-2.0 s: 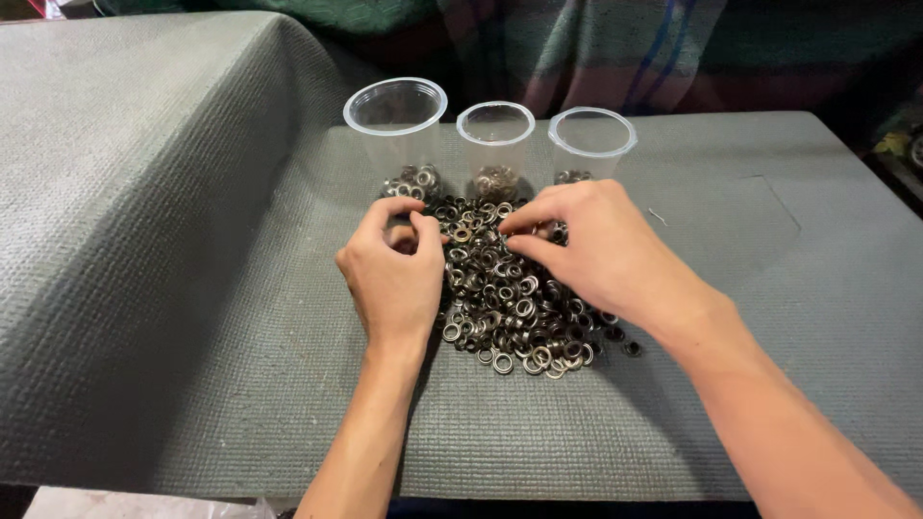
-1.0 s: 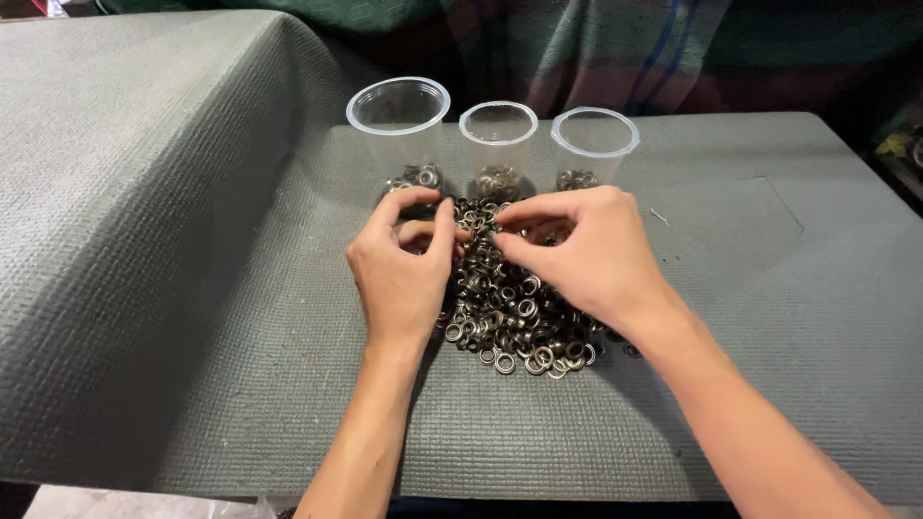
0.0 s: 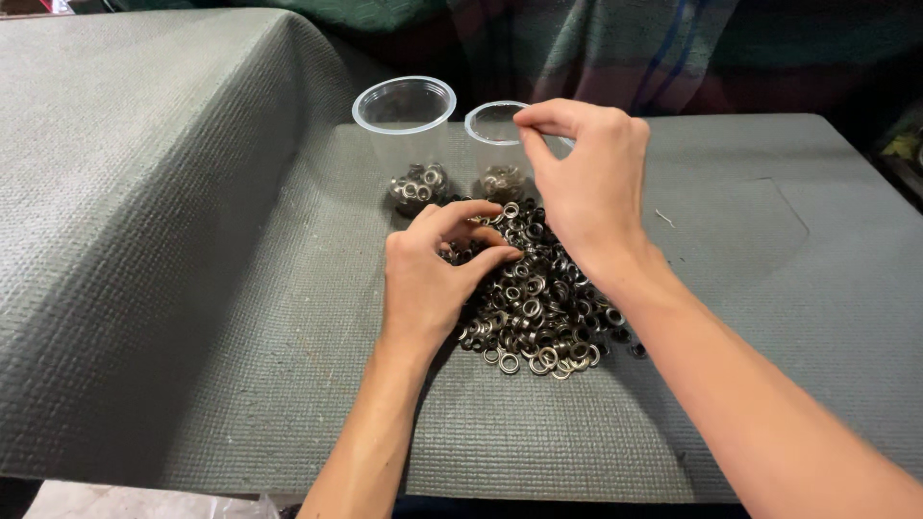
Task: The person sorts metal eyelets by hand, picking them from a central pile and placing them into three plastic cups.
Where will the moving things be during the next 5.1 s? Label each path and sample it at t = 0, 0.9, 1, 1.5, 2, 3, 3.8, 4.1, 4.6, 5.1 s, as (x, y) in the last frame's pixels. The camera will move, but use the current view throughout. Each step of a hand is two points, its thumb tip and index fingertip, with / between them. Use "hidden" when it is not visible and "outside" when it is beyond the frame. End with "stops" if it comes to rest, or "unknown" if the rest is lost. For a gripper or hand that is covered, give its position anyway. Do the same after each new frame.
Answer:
small metal eyelet: hidden (494, 247) (494, 246) (499, 224) (495, 210) (493, 215) hidden hidden hidden hidden
small metal eyelet: hidden hidden hidden hidden hidden hidden hidden hidden (480, 235) (490, 202)
left hand: (519, 252)/(505, 210) (496, 238)/(484, 201) (495, 235)/(483, 201) (495, 228)/(488, 194) (495, 219)/(489, 202) (486, 218)/(489, 204) (461, 218)/(462, 206) (455, 218)/(447, 204) (454, 206)/(451, 206) (485, 214)/(476, 198)
right hand: (527, 133)/(509, 119) (503, 254)/(494, 252) (504, 249)/(495, 249) (519, 224)/(502, 224) (509, 219)/(497, 206) (510, 226)/(496, 214) (547, 158)/(515, 121) (546, 201)/(510, 188) (493, 236)/(479, 233) (502, 202)/(497, 201)

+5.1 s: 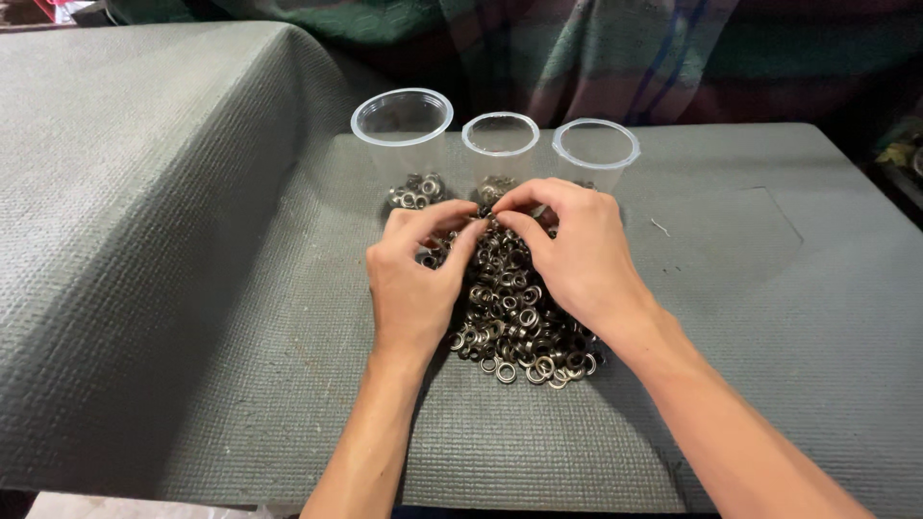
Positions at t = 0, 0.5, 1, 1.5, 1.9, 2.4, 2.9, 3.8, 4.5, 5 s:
small metal eyelet: (487, 212) (495, 218) (496, 225) (498, 225) (505, 223) (504, 223) (505, 227) (510, 215) (504, 226) (509, 217)
left hand: (483, 224)/(474, 208) (492, 227)/(490, 212) (496, 234)/(495, 225) (497, 234)/(495, 226) (498, 234)/(502, 227) (495, 225)/(501, 223) (495, 228)/(501, 227) (483, 232)/(487, 226) (493, 226)/(499, 226) (490, 229)/(483, 223)
right hand: (499, 212)/(494, 211) (509, 221)/(496, 209) (504, 229)/(497, 201) (501, 233)/(497, 208) (508, 234)/(506, 207) (502, 235)/(506, 205) (504, 240)/(507, 211) (502, 230)/(511, 201) stops

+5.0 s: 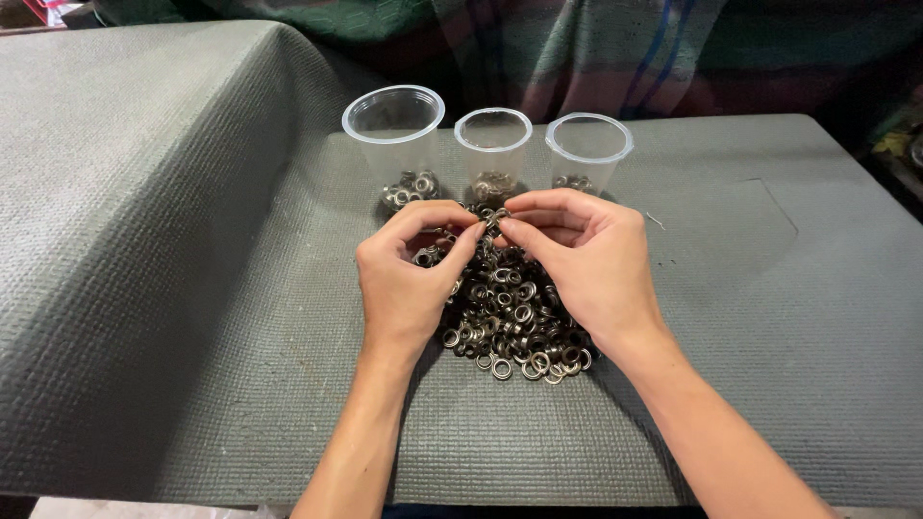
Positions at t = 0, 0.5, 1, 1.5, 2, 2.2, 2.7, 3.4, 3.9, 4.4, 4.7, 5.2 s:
small metal eyelet: (502, 213) (500, 220) (503, 225) (502, 222) (512, 220) (508, 223) (498, 152) hidden hidden hidden hidden hidden
small dark metal eyelet: hidden hidden hidden hidden hidden hidden hidden hidden (475, 248) (521, 184) (597, 127) hidden
left hand: (483, 225)/(475, 219) (469, 225)/(476, 217) (414, 156)/(399, 123) (412, 157)/(414, 131) (500, 233)/(510, 222) (500, 237)/(510, 224) (457, 215)/(471, 201) (438, 215)/(454, 205) (444, 222)/(459, 203) (467, 252)/(487, 257) (464, 256)/(493, 255) (465, 248)/(484, 233)
right hand: (498, 227)/(501, 201) (504, 235)/(499, 213) (502, 235)/(499, 222) (506, 232)/(498, 218) (511, 228)/(515, 212) (507, 230)/(507, 210) (520, 190)/(498, 151) (528, 221)/(505, 210) (485, 250)/(475, 252) (527, 188)/(521, 180) (605, 137)/(592, 117) (621, 148)/(604, 116)

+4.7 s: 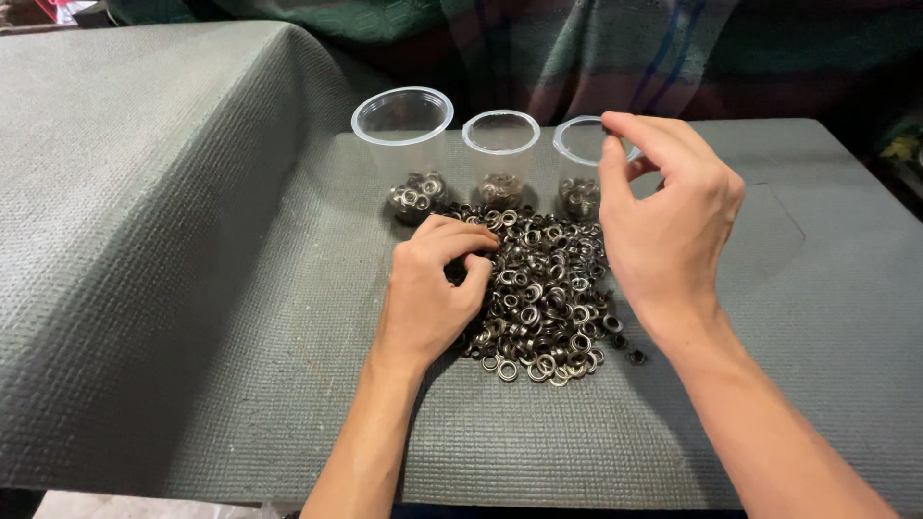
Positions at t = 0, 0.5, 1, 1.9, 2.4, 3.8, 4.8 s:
small dark metal eyelet: hidden hidden hidden (521, 238) (525, 214) (489, 215) (483, 219)
left hand: (472, 256)/(501, 255) (473, 248)/(492, 234) (486, 239)/(488, 216) (484, 237)/(485, 216) (489, 233)/(491, 215) (477, 220)/(486, 213) (473, 219)/(484, 208)
right hand: (615, 139)/(602, 119) (631, 151)/(614, 118) (638, 155)/(607, 129) (535, 242)/(520, 239) (534, 216)/(530, 218) (496, 216)/(496, 207) (488, 223)/(483, 209)

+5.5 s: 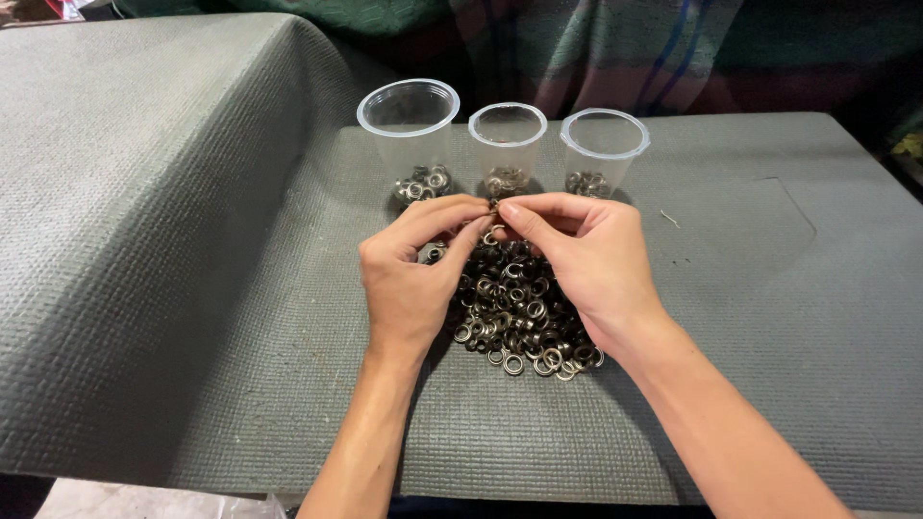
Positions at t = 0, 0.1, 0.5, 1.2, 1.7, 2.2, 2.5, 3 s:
small dark metal eyelet: (493, 209) (499, 207) (492, 210) (490, 208) (490, 211) (500, 208) (502, 196) (514, 116)
right hand: (494, 206)/(495, 199) (499, 205)/(496, 198) (495, 220)/(493, 202) (490, 236)/(491, 199) (500, 225)/(491, 203) (505, 217)/(496, 197) (506, 202)/(501, 180) (527, 128)/(504, 112)

